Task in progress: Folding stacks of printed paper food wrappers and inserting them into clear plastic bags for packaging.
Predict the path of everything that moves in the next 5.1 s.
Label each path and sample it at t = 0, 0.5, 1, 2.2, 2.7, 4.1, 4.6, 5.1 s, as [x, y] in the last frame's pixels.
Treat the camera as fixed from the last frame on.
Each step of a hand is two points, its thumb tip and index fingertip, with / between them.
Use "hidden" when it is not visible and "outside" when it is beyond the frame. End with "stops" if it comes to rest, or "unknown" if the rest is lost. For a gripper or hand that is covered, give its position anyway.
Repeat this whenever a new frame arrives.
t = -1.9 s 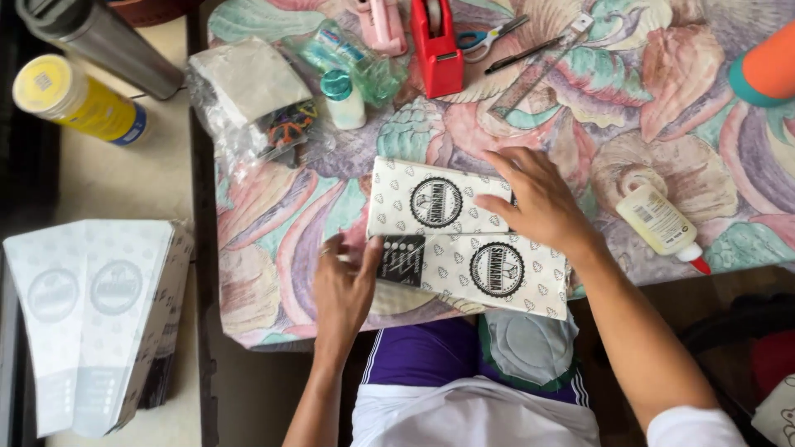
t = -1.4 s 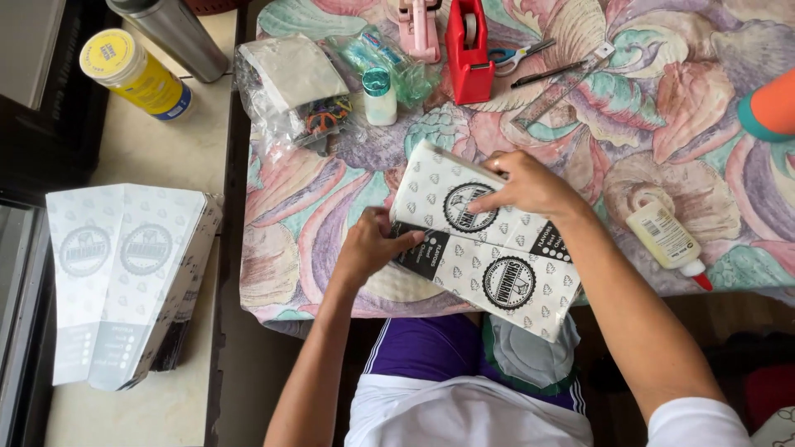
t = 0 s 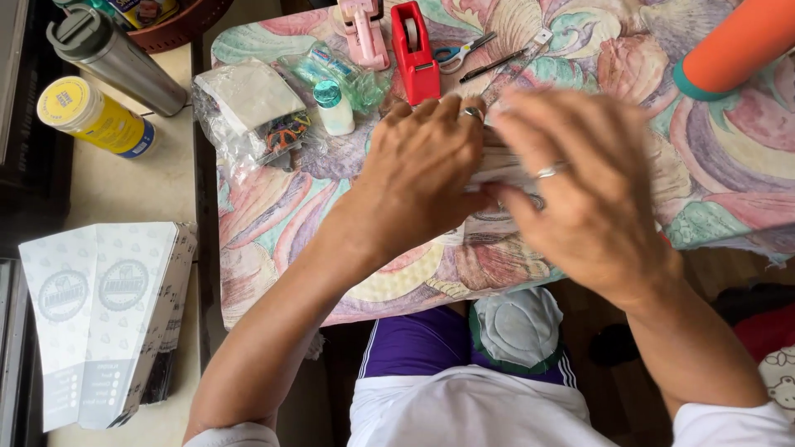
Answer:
clear plastic bag of printed shawarma wrappers: [491, 186] [460, 135] [462, 199] [441, 218] [443, 217] [498, 183] [489, 190] [464, 149]
left hand: [495, 196]/[468, 136] [386, 127]/[334, 159] [391, 215]/[380, 222] [405, 229]/[375, 229] [399, 223]/[371, 231] [450, 116]/[527, 78] [460, 138]/[491, 89] [432, 127]/[411, 82]
right hand: [501, 171]/[501, 115] [534, 182]/[527, 186] [538, 172]/[547, 177] [458, 259]/[445, 217] [470, 260]/[476, 199] [479, 227]/[485, 195] [515, 199]/[547, 156] [488, 227]/[494, 185]

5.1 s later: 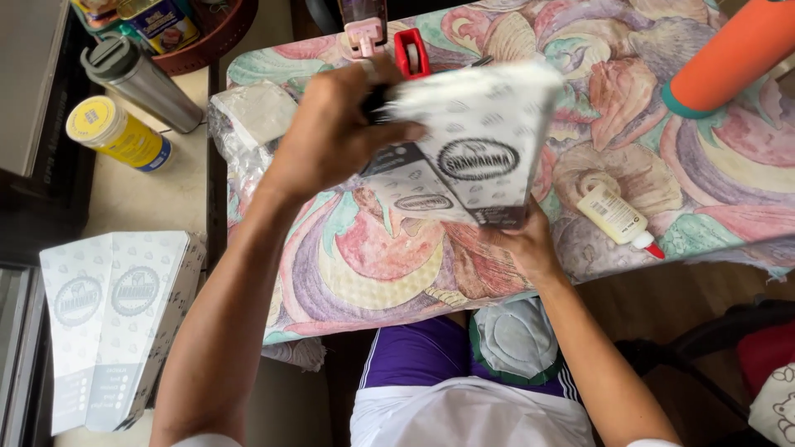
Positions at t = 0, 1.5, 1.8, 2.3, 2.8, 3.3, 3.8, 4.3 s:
clear plastic bag of printed shawarma wrappers: [457, 159] [428, 236] [430, 232] [441, 228] [460, 209] [449, 222] stops
left hand: [425, 138]/[406, 97] [374, 239]/[367, 231] [372, 240]/[366, 235] [382, 240]/[367, 236] [388, 239]/[388, 232] [408, 268]/[386, 249] [404, 246]/[390, 233] [409, 246]/[380, 231]
right hand: [483, 234]/[488, 195] [503, 227]/[515, 187] [501, 215]/[505, 197] [520, 222]/[528, 196] [545, 204]/[550, 168] [567, 215]/[545, 203] [561, 200]/[547, 184] [531, 211]/[535, 186]

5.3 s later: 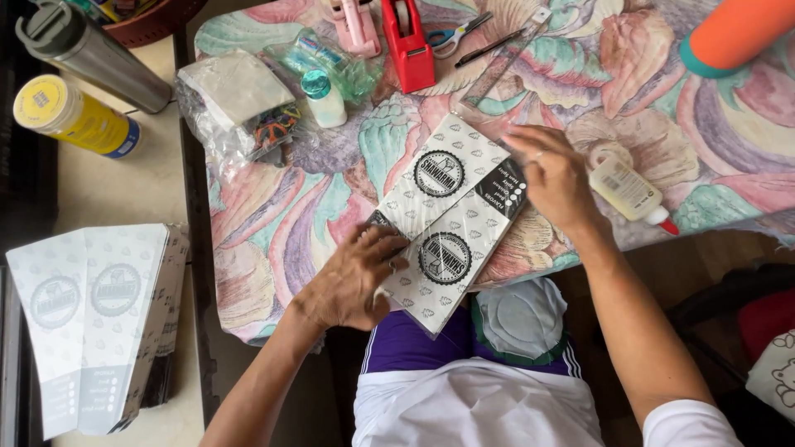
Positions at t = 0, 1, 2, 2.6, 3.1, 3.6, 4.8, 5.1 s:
clear plastic bag of printed shawarma wrappers: [447, 217] [436, 221] [503, 150] [468, 174] [466, 162] [422, 109] [439, 145] [458, 152]
left hand: [379, 298]/[408, 270] [393, 326]/[413, 249] [489, 194]/[466, 64] [441, 137]/outside [452, 136]/[433, 107] [364, 85]/[352, 73] [406, 150]/[381, 106] [426, 150]/[441, 98]
right hand: [533, 161]/[502, 142] [466, 211]/[465, 150] [564, 78]/[596, 44] [423, 199]/[446, 87] [493, 148]/[504, 76] [513, 178]/[535, 108] [489, 213]/[498, 180] [575, 131]/[624, 44]

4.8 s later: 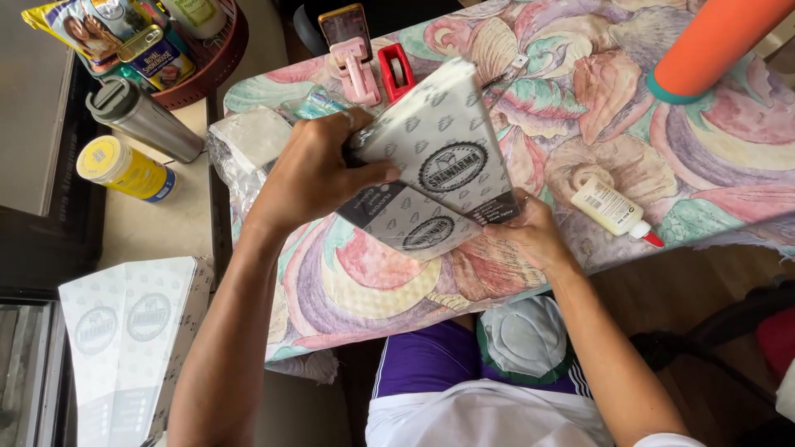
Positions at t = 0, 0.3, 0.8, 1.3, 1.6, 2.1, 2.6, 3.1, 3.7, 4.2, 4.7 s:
clear plastic bag of printed shawarma wrappers: [429, 171] [442, 175] [416, 176] [409, 176] [443, 124] [449, 208] [447, 214] [447, 215] [446, 205] [451, 214] [443, 207]
left hand: [396, 175]/[375, 141] [415, 175]/[425, 132] [388, 178]/[382, 120] [389, 148]/[376, 131] [420, 93]/[418, 84] [422, 278]/[429, 272] [417, 284]/[433, 273] [392, 297]/[408, 273] [414, 267]/[410, 230] [418, 276]/[379, 236] [392, 283]/[412, 266]
right hand: [481, 231]/[488, 202] [535, 151]/[562, 82] [453, 194]/[472, 99] [465, 134]/[484, 126] [508, 58]/[527, 78] [473, 306]/[471, 308] [456, 182]/[454, 153] [457, 184]/[456, 149] [427, 305]/[412, 250] [464, 245]/[471, 196] [454, 335]/[448, 293]

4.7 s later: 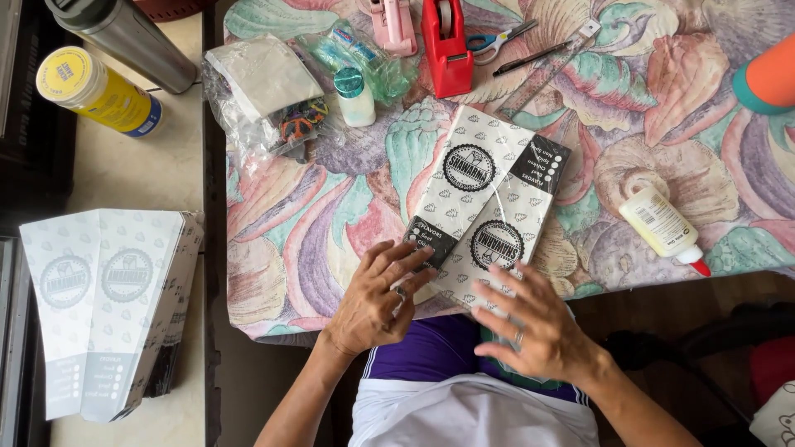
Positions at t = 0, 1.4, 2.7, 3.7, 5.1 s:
clear plastic bag of printed shawarma wrappers: [484, 207] [522, 176] [534, 181] [524, 156] [528, 169]
left hand: [410, 287]/[437, 272] [518, 186]/[504, 98] [622, 50]/[498, 109] [527, 141]/[520, 99] [542, 141]/[545, 85]
right hand: [470, 349]/[473, 307] [654, 54]/[683, 55] [598, 177]/[638, 180] [592, 143]/[683, 63] [632, 158]/[673, 117]

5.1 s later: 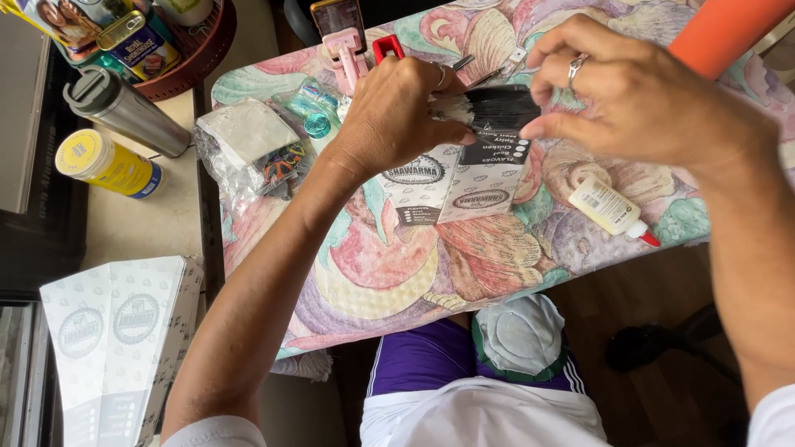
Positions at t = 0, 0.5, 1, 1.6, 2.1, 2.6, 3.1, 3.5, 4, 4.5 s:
clear plastic bag of printed shawarma wrappers: [457, 164] [454, 165] [456, 167] [470, 189] [479, 158] [373, 364] [457, 239] [497, 221] [471, 185] [488, 189]
left hand: [467, 141]/[460, 99] [472, 150]/[459, 105] [474, 148]/[462, 113] [462, 141]/[487, 94] [506, 179]/[465, 120] [380, 149]/[381, 103] [325, 273]/[297, 190] [486, 272]/[398, 185] [392, 152]/[435, 91] [502, 169]/[467, 109]
right hand: [526, 140]/[545, 105] [545, 148]/[554, 118] [547, 137]/[554, 122] [514, 130]/[551, 130] [499, 139]/[517, 135] [508, 289]/[539, 300] [514, 153]/[520, 172] [489, 101]/[534, 101] [494, 116]/[539, 105] [455, 116]/[467, 104]

